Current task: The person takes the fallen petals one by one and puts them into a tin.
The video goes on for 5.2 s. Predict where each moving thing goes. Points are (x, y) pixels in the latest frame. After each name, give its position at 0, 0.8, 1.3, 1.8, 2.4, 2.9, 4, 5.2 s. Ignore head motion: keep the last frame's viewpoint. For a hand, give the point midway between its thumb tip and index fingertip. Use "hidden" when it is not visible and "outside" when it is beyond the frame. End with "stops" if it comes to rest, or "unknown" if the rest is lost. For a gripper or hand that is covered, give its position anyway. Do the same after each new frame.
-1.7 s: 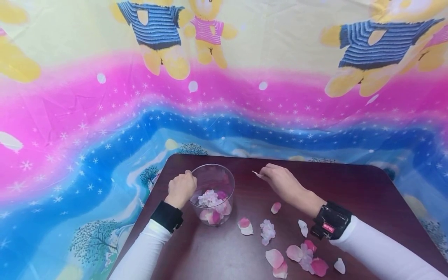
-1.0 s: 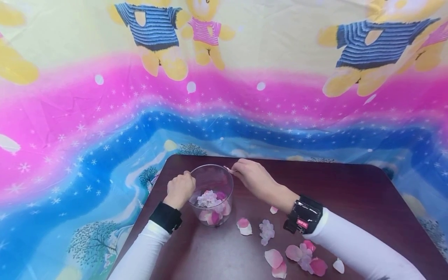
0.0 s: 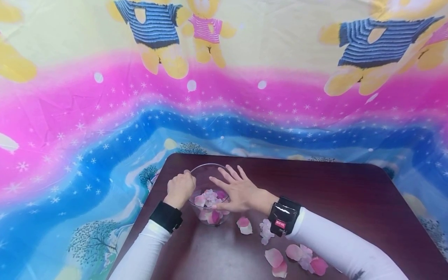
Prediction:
small pink petal: (275, 208) (275, 208) (275, 208) (275, 208) (275, 208) (274, 206) (269, 198) (251, 177)

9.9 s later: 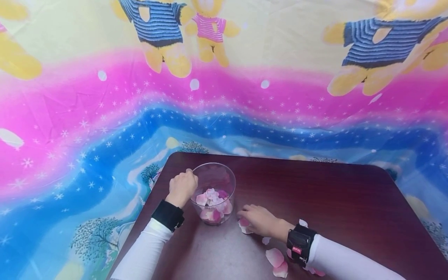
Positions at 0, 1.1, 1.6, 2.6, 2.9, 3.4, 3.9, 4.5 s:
pink and white petal pair: (246, 226) (249, 227) (249, 214) (240, 184) (229, 180) hidden hidden hidden
right hand: (243, 224) (247, 223) (246, 210) (237, 179) (226, 173) (211, 185) unknown

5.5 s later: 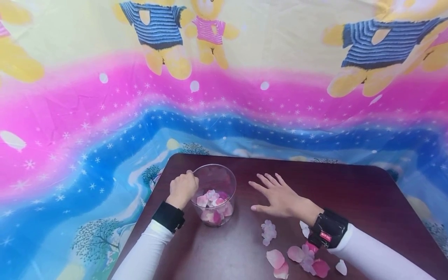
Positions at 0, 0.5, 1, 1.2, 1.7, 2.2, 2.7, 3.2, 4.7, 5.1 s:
pale lilac blossom cluster: (269, 232) (269, 232) (269, 232) (267, 232) (266, 231) (266, 231) (264, 222) (260, 207) (224, 185) (219, 183)
right hand: (251, 195) (257, 212) (262, 225) (264, 225) (265, 224) (267, 227) (265, 220) (261, 207) (223, 182) (219, 181)

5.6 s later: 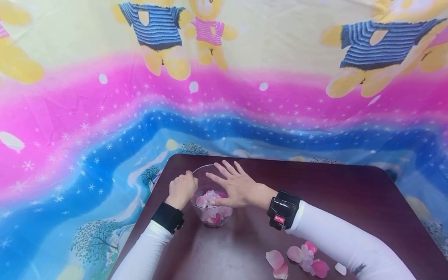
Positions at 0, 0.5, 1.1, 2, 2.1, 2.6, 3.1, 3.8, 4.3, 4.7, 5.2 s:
white petal: (304, 228) (304, 228) (304, 228) (304, 228) (304, 228) (306, 230) (305, 230) (287, 211) (262, 198) (240, 189) (225, 184)

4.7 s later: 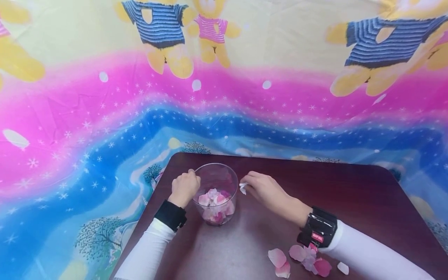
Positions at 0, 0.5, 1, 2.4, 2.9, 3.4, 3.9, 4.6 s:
white petal: (243, 188) (227, 183) hidden (228, 197) stops
bunch of pink and lilac petals: (309, 258) (309, 258) (309, 258) (309, 258) (309, 258) (309, 258) (307, 258) (305, 243)
right hand: (243, 187) (228, 182) (216, 185) (272, 198) (297, 222) (312, 260) (316, 265) (310, 248)

